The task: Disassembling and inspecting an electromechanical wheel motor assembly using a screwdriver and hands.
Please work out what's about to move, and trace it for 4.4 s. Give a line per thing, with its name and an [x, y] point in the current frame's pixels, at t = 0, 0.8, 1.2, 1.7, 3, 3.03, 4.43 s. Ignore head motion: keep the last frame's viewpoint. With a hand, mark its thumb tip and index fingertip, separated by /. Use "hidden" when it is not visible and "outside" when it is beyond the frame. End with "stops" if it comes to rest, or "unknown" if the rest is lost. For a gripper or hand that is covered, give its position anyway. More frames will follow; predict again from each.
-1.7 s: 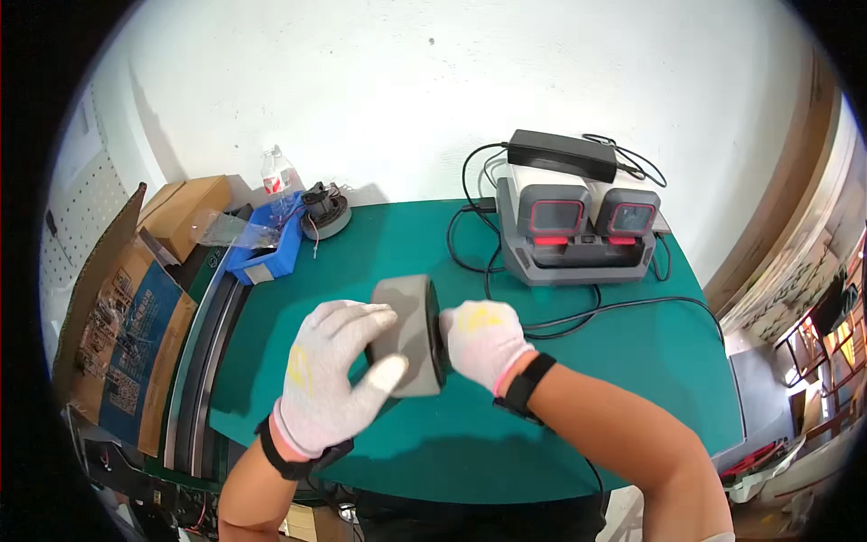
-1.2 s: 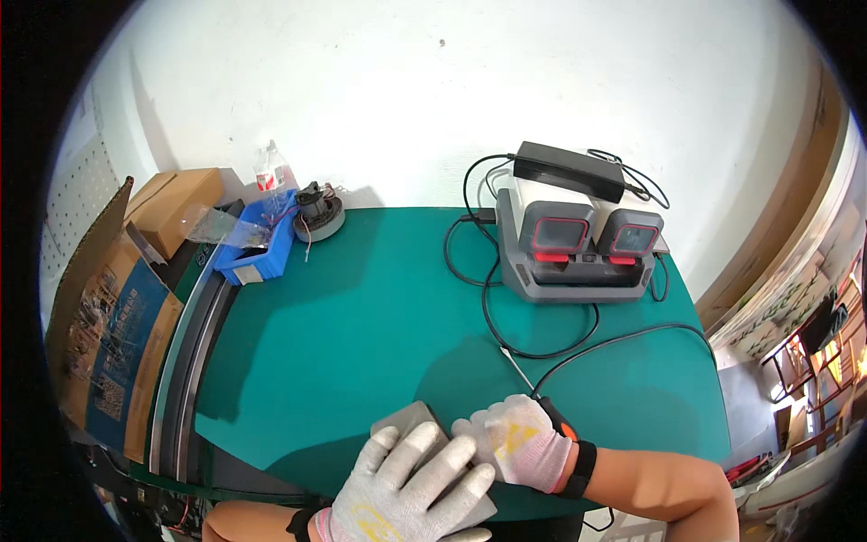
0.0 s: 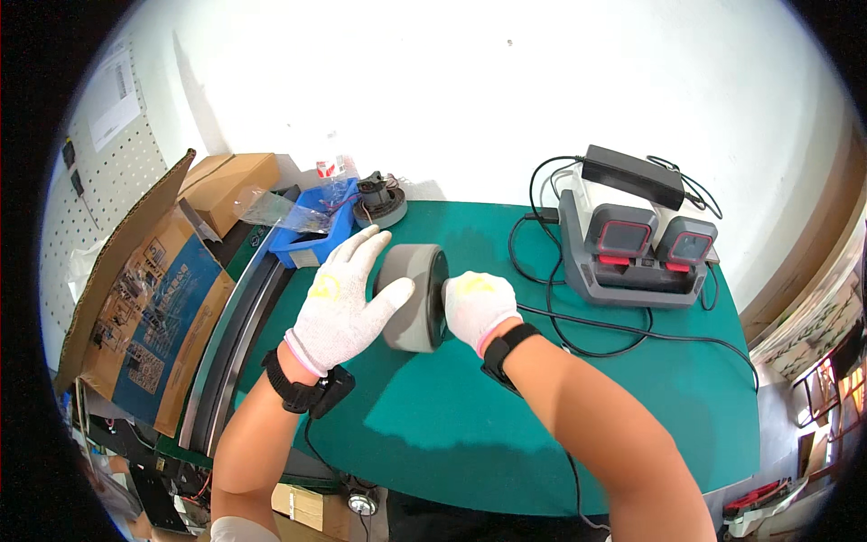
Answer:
grey wheel hub motor with black cable: [413, 298] [399, 410] [405, 399] [403, 401] [411, 393] [418, 389] [409, 391]
left hand: [399, 288]/[382, 238] [445, 463]/[388, 387] [436, 436]/[386, 365] [438, 437]/[387, 369] [392, 387]/[386, 363] stops
right hand: [457, 298]/[455, 304] [457, 436]/[482, 419] [463, 423]/[478, 407] [463, 430]/[481, 416] [462, 432]/[461, 389] [458, 434]/[455, 381] [423, 496]/[411, 396]

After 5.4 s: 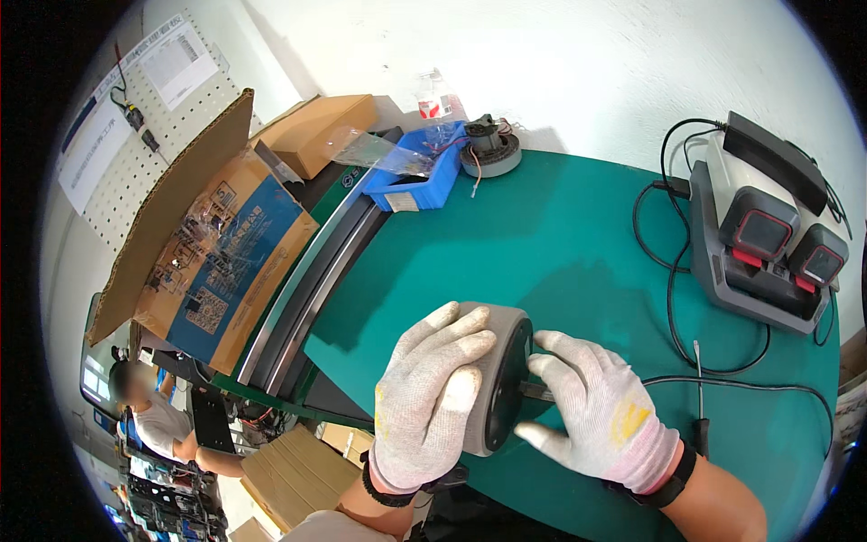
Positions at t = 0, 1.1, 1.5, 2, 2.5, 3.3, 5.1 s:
grey wheel hub motor with black cable: [484, 377] [508, 316] [538, 223] [549, 172] [551, 153] [547, 186] [459, 378]
left hand: [477, 376]/[481, 340] [505, 300]/[485, 236] [511, 257]/[515, 210] [563, 159]/[553, 127] [568, 104]/[555, 91] [561, 251]/[539, 173] [484, 461]/[407, 365]
right hand: [528, 422]/[535, 379] [561, 387]/[584, 328] [570, 390]/[586, 334] [568, 396]/[585, 360] [563, 399]/[581, 363] [566, 399]/[583, 362] [518, 412]/[542, 406]

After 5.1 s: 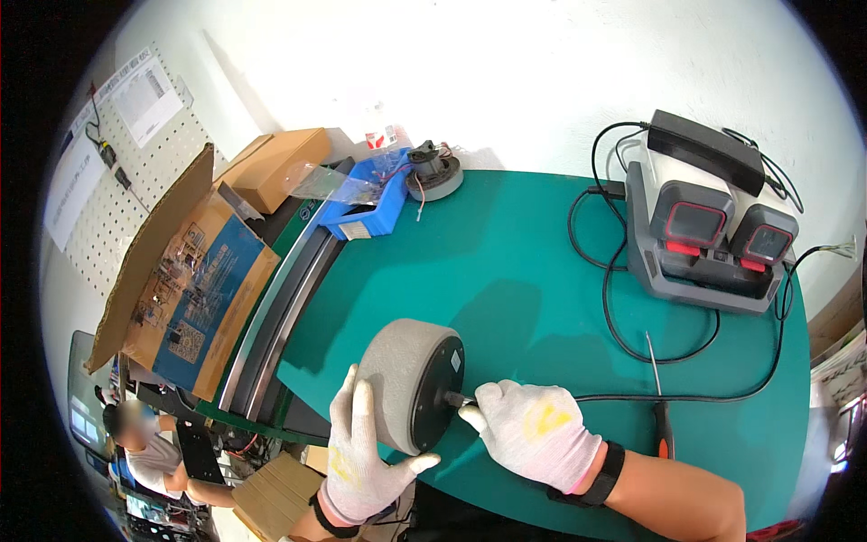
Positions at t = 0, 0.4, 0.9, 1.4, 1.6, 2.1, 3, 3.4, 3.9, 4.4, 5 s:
grey wheel hub motor with black cable: [410, 386] [415, 395] [454, 381] [492, 301] [496, 261] [512, 193] [505, 187] [460, 271] [384, 430] [379, 403] [379, 402]
left hand: [444, 462]/[361, 376] [455, 468]/[367, 400] [427, 459]/[364, 363] [403, 405]/[372, 362] [401, 408]/[372, 368] [400, 403]/[378, 375] [395, 400]/[373, 374] [397, 396]/[367, 367] [430, 513]/[329, 419] [395, 469]/[316, 378] [391, 455]/[316, 372]
right hand: [468, 414]/[492, 407] [488, 423]/[490, 405] [496, 397]/[501, 389] [521, 320]/[528, 317] [520, 280]/[529, 278] [528, 203]/[540, 203] [533, 195]/[539, 194] [503, 285]/[508, 287] [438, 446]/[454, 439] [430, 431]/[451, 420] [447, 421]/[476, 426]

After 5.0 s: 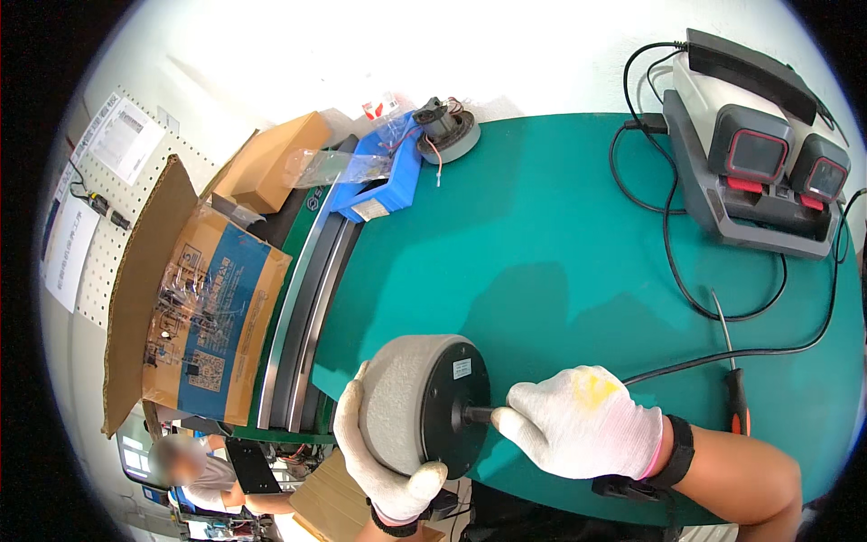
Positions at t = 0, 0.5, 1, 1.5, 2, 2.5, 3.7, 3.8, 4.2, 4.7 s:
grey wheel hub motor with black cable: [424, 408] [426, 409] [423, 416] [429, 408] [440, 414] [423, 394] [431, 391] stops
left hand: [446, 473]/[347, 381] [436, 482]/[332, 384] [436, 492]/[330, 395] [459, 471]/[342, 383] [499, 492]/[369, 397] [431, 432]/[343, 354] [418, 449]/[355, 337] [422, 446]/[356, 335] [429, 425]/[361, 327] [424, 438]/[357, 336]
right hand: [506, 418]/[539, 418] [489, 431]/[518, 453] [501, 441]/[526, 432] [495, 426]/[510, 413] [499, 442]/[512, 448] [486, 403]/[500, 399] [478, 429]/[497, 436] [476, 426]/[501, 418] [487, 416]/[512, 405] [487, 426]/[513, 413]

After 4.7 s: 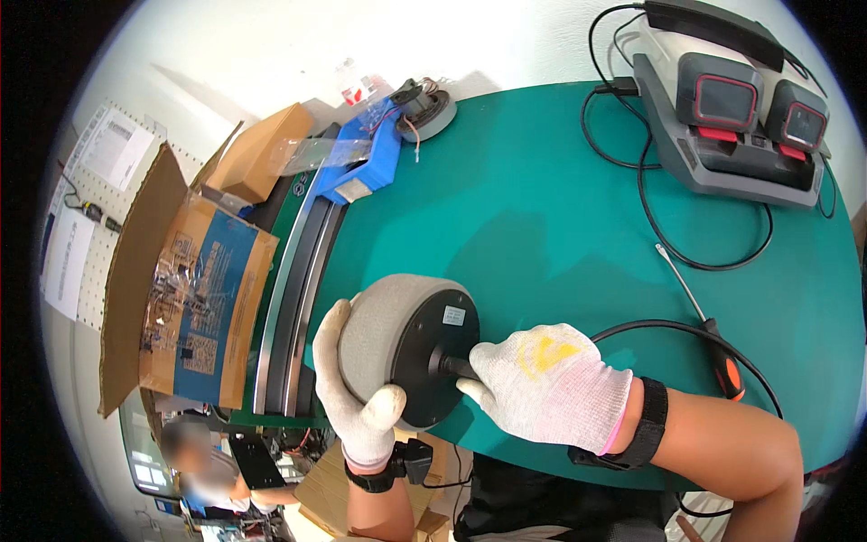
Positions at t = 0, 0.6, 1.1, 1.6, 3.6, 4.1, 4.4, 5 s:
grey wheel hub motor with black cable: [409, 351] [410, 354] [420, 358] [431, 360] [409, 346] [491, 344] [489, 347] [502, 362]
left hand: [397, 393]/[338, 305] [349, 370]/[348, 309] [440, 433]/[368, 329] [384, 404]/[371, 339] [354, 361]/[377, 343] [527, 401]/[401, 346] [504, 414]/[403, 333] [467, 442]/[416, 356]
right hand: [467, 388]/[494, 374] [470, 385]/[499, 372] [484, 389]/[518, 374] [503, 388]/[527, 379] [479, 360]/[494, 339] [538, 359]/[542, 335] [579, 311]/[571, 295] [573, 363]/[561, 310]

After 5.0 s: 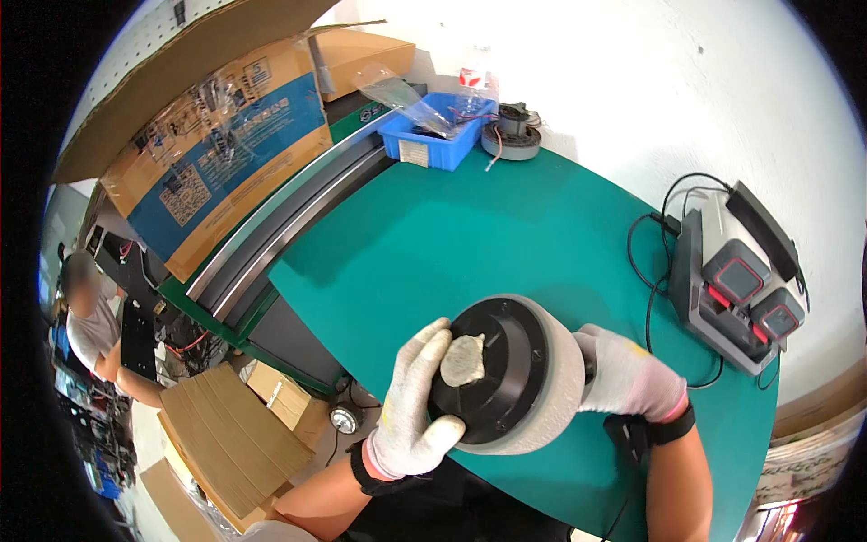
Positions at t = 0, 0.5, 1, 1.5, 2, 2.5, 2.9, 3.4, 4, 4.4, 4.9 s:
grey wheel hub motor with black cable: [507, 374] [505, 382] [507, 384] [507, 377] [509, 375] [509, 378] [508, 378] [506, 377] [511, 392] [510, 382] [508, 389]
left hand: [467, 432]/[440, 333] [468, 426]/[449, 347] [472, 410]/[486, 395] [460, 387]/[465, 382] [463, 380]/[465, 383] [460, 388]/[458, 382] [451, 386]/[450, 382] [466, 370]/[473, 344] [485, 410]/[483, 369] [464, 396]/[473, 353] [466, 401]/[482, 367]
right hand: [553, 399]/[554, 356] [525, 406]/[523, 353] [519, 402]/[520, 362] [515, 395]/[517, 358] [515, 397]/[515, 362] [515, 393]/[517, 357] [514, 395]/[514, 357] [515, 395]/[517, 361] [522, 404]/[522, 360] [517, 398]/[517, 362] [513, 397]/[512, 353]

